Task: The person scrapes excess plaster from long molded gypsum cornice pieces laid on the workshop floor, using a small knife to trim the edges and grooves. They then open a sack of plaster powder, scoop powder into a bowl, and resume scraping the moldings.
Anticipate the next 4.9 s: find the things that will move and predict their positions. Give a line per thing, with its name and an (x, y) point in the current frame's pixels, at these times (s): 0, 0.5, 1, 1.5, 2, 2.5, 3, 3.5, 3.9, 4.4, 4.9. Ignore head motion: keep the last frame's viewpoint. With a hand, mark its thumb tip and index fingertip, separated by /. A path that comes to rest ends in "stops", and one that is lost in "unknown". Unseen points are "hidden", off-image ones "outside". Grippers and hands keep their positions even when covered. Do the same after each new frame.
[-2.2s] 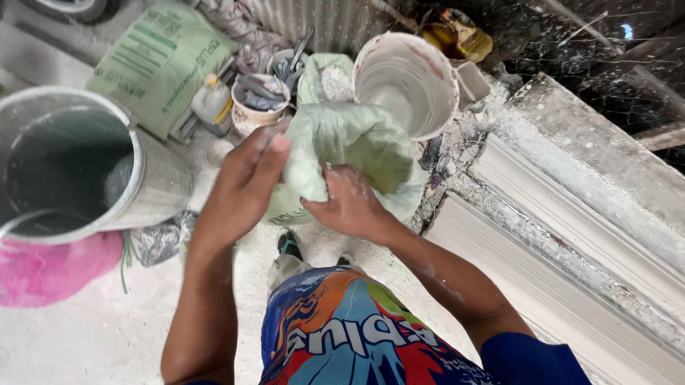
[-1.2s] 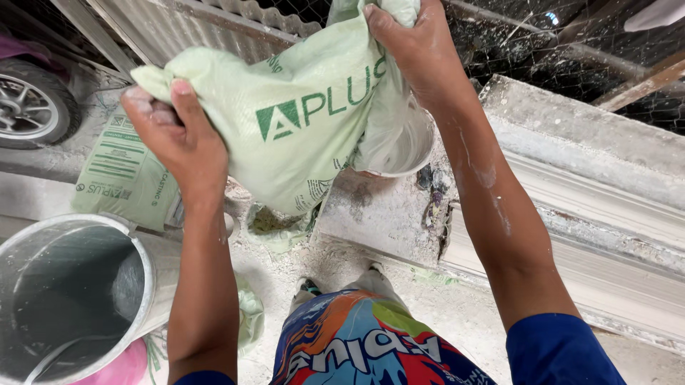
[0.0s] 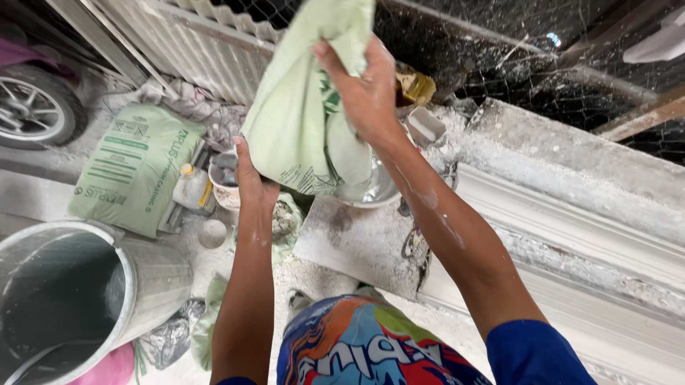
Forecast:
light green plaster sack: (310, 112) (336, 113) (358, 114) (373, 114) (382, 108) (386, 102) (384, 102) (396, 106) (402, 94) (418, 93) (421, 89)
left hand: (237, 142)/(256, 130) (269, 95)/(223, 103) (291, 92)/(232, 102) (321, 93)/(253, 100) (325, 89)/(268, 72) (332, 92)/(291, 64) (317, 95)/(305, 80) (326, 87)/(316, 75) (331, 66)/(317, 57) (353, 46)/(337, 37) (354, 33)/(343, 22)
right hand: (318, 53)/(322, 37) (398, 65)/(399, 56) (435, 70)/(435, 62) (455, 66)/(450, 62) (467, 65)/(462, 65) (481, 61)/(473, 58) (491, 66)/(475, 54) (510, 68)/(483, 56) (533, 83)/(492, 59) (507, 85)/(476, 63) (495, 75)/(461, 50)

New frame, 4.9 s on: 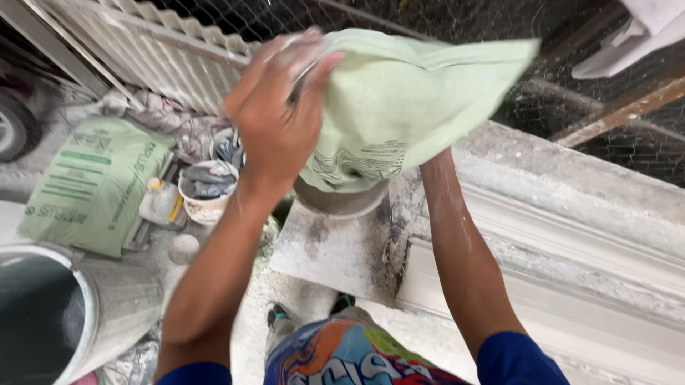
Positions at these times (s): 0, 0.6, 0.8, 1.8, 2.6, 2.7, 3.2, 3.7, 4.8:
light green plaster sack: (391, 105) (394, 104) (401, 93) (381, 106) (390, 118) (396, 113) (370, 125) (375, 137) outside
left hand: (323, 56)/(312, 46) (345, 46)/(331, 33) (333, 31)/(319, 17) (285, 67)/(272, 66) (272, 103)/(263, 92) (269, 111)/(262, 97) (236, 112)/(226, 98) (239, 146)/(236, 138) outside
right hand: (459, 90)/(427, 66) (454, 86)/(425, 64) (460, 89)/(434, 66) (459, 88)/(433, 64) (462, 107)/(437, 83) (461, 111)/(435, 87) (477, 114)/(448, 89) (469, 136)/(452, 120) outside

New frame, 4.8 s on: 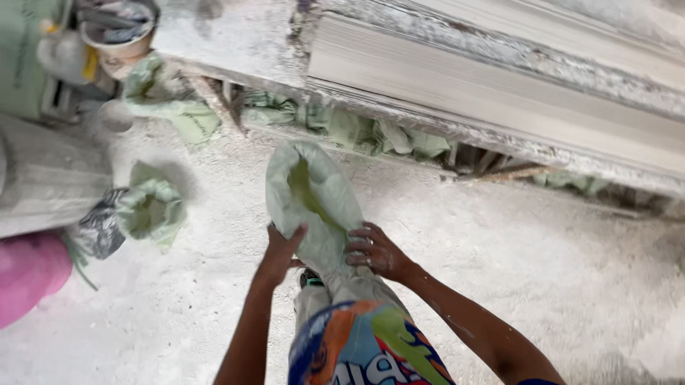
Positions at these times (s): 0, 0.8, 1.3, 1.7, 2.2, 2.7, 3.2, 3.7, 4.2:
light green plaster sack: (316, 209) (506, 253) hidden hidden hidden hidden hidden hidden hidden
light green plaster sack: (150, 206) (150, 206) (150, 206) (150, 206) (150, 206) (150, 206) (150, 206) (137, 213) (113, 183)
left hand: (301, 221)/(279, 215) (480, 257)/(460, 247) (484, 270)/(462, 264) (489, 247)/(478, 245) (384, 240)/(364, 231) (232, 283)/(235, 278) (147, 242)/(154, 252) (125, 225)/(128, 226) (52, 216)/(82, 210)
right hand: (359, 262)/(350, 260) (526, 289)/(534, 282) (599, 188)/(582, 193) (539, 218)/(524, 217) (391, 244)/(369, 259) (257, 239)/(253, 243) (206, 216)/(214, 218) (211, 230)/(222, 232) (135, 235)/(115, 205)

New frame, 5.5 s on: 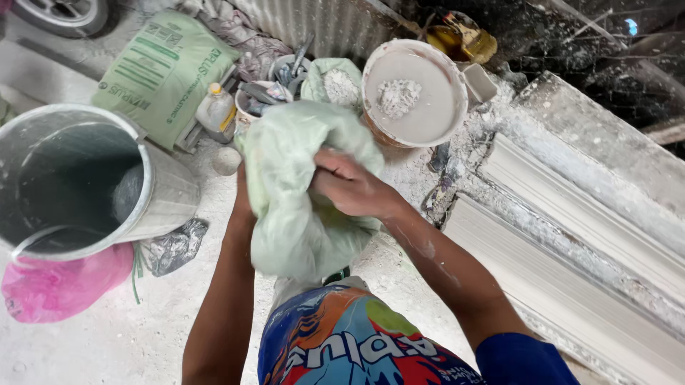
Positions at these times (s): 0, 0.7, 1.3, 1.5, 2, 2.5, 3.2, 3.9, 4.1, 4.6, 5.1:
light green plaster sack: (305, 187) (337, 137) (325, 113) (332, 84) (331, 77) (327, 117) (315, 75) (330, 29) (353, 19) (401, 33) (440, 34)
left hand: (277, 154)/(278, 137) (307, 143)/(301, 116) (276, 137)/(279, 108) (273, 127)/(272, 87) (275, 131)/(262, 46) (259, 76)/(267, 71) (220, 16)/(224, 18) outside (251, 49)/(230, 53) (323, 17)/(306, 11) outside
right hand: (312, 180)/(292, 171) (332, 131)/(340, 107) (315, 105)/(320, 82) (315, 83)/(320, 56) (310, 83)/(310, 51) (330, 115)/(331, 84) (405, 25)/(421, 29) outside outside outside outside

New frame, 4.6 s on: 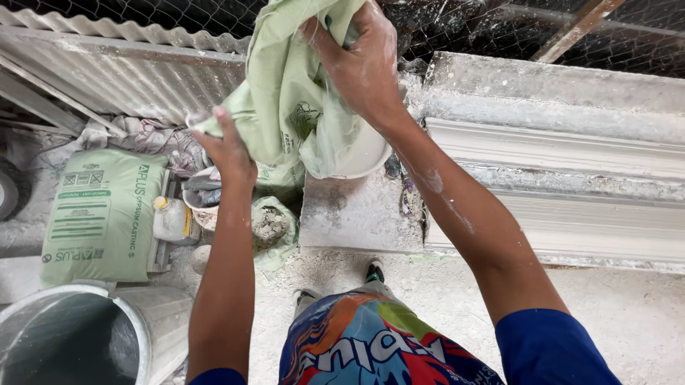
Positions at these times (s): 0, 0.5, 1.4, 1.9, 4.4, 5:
light green plaster sack: (294, 91) (341, 73) (339, 90) (353, 76) (341, 74) (376, 63)
left hand: (221, 112)/(202, 111) (276, 64)/(263, 70) (267, 81)/(255, 96) (300, 60)/(287, 62) unknown
right hand: (310, 28)/(316, 12) (376, 23)/(376, 12) outside outside outside (432, 8)/(409, 5)

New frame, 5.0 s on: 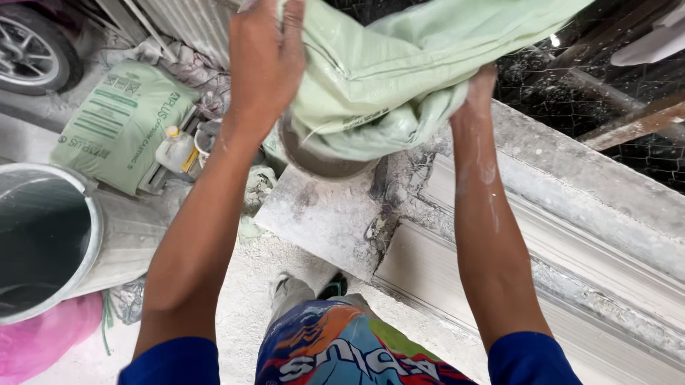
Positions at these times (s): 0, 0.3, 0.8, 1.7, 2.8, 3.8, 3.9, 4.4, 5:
light green plaster sack: (385, 75) (391, 68) (375, 77) (244, 243) outside hidden hidden hidden hidden
left hand: outside outside outside (223, 236)/(239, 237) outside outside outside outside (445, 383)/(440, 373)
right hand: (481, 42)/(461, 32) (504, 54)/(483, 35) (507, 65)/(489, 36) (226, 307)/(195, 311) outside outside outside outside (556, 360)/(544, 344)

